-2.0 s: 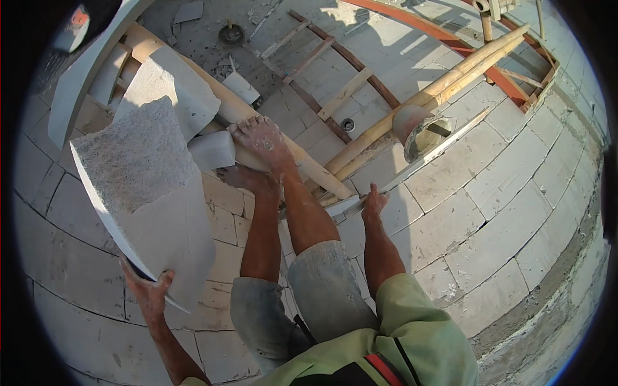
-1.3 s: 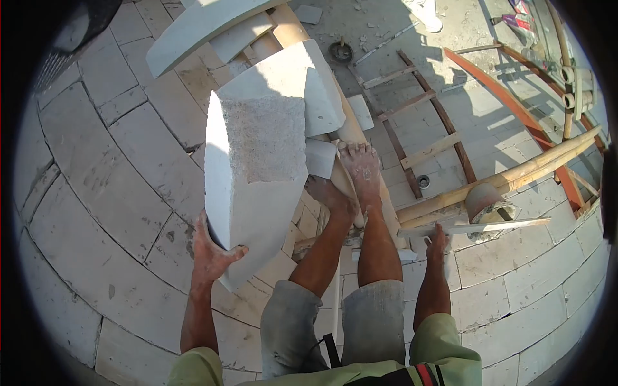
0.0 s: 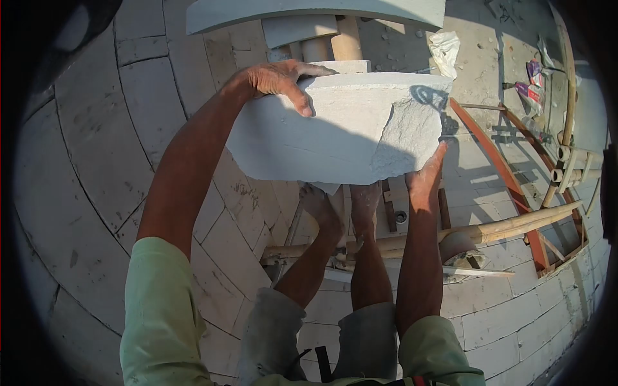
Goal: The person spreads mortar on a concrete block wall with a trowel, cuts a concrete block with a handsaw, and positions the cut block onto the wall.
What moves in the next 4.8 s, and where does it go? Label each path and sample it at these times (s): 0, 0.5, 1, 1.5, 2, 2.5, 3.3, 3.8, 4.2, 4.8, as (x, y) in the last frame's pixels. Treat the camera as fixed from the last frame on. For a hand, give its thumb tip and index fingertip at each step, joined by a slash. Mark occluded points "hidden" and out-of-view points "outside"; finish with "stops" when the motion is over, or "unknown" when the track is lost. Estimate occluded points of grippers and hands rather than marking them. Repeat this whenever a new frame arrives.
handsaw with orange handle: hidden outside outside outside outside outside (534, 241) (417, 286) (407, 260) (399, 255)
left hand: (307, 119)/(333, 82) (303, 98)/(287, 57) (324, 127)/(267, 78) (326, 133)/(274, 82) unknown
right hand: (445, 145)/(424, 132) (448, 144)/(428, 143) (497, 52)/(501, 56) outside outside outside outside outside/(412, 378) (366, 383)/(408, 363) (360, 383)/(400, 356)

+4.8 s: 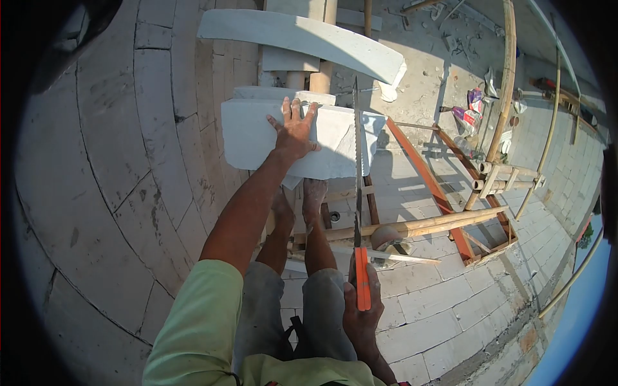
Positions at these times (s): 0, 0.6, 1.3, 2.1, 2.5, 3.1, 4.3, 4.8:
handsaw with orange handle: (358, 207) (361, 206) (352, 183) (344, 200) (361, 173) (361, 177) (362, 160) (356, 200)
right hand: (349, 289)/(367, 267) (351, 283)/(374, 258) (338, 250)/(359, 228) (320, 262)/(345, 241) (342, 222)/(368, 199) (344, 229)/(366, 205) (344, 208)/(367, 185) (344, 260)/(363, 237)

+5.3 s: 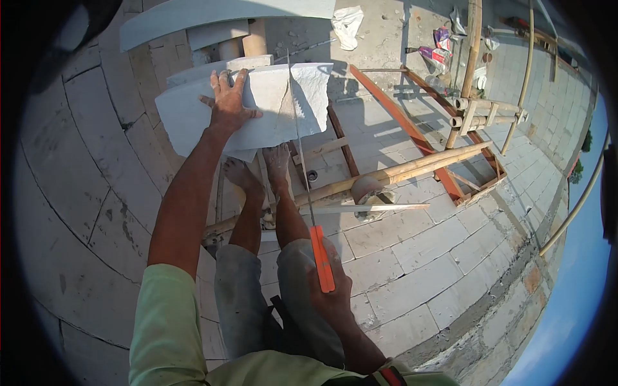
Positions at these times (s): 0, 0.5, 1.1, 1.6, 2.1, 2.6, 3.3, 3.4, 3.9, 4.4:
handsaw with orange handle: (306, 188) (309, 176) (299, 135) (295, 151) (309, 184) (310, 188) (306, 163) (311, 191) (310, 186) (304, 156)
right hand: (305, 257)/(325, 226) (315, 245)/(329, 214) (303, 194)/(310, 162) (306, 213)/(316, 184) (315, 251)/(328, 221) (317, 255)/(329, 229) (309, 219)/(321, 190) (318, 257)/(330, 229) (321, 252)/(331, 226) (310, 221)/(321, 193)

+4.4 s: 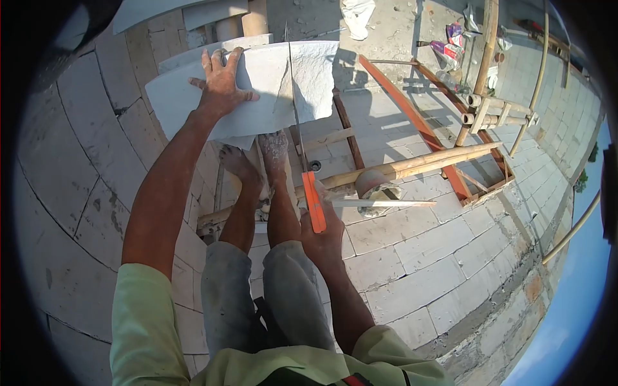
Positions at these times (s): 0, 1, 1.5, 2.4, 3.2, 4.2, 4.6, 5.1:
handsaw with orange handle: (301, 145) (304, 144) (305, 163) (304, 173) (300, 138) (314, 181) (318, 174) (312, 148)
right hand: (306, 220)/(320, 189) (305, 205)/(319, 179) (308, 232)/(321, 203) (309, 245)/(323, 216) (304, 204)/(317, 178) (321, 263)/(333, 238) (325, 254)/(340, 226) (319, 216)/(328, 193)

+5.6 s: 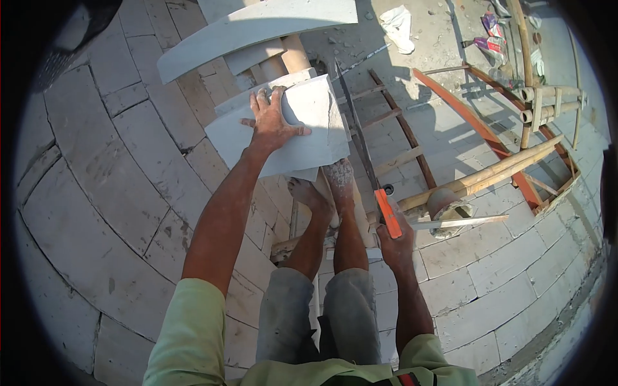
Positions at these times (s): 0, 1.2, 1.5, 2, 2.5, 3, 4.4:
white aerated concrete block: (282, 130) (278, 131) (270, 133) (255, 138) (253, 139) (256, 134) (264, 143)
handsaw with orange handle: (367, 164) outside outside outside outside outside outside
left hand: (308, 136)/(280, 90) (232, 153)/(232, 152) (230, 156)/(230, 151) (227, 158)/(229, 153) (227, 158)/(229, 152) (231, 156)/(233, 153) (222, 168)/(226, 158)
right hand: (381, 224)/(391, 199) (342, 71)/(333, 31) (259, 13)/outside (216, 16)/outside (215, 12)/outside (197, 3)/outside (303, 120)/(315, 120)

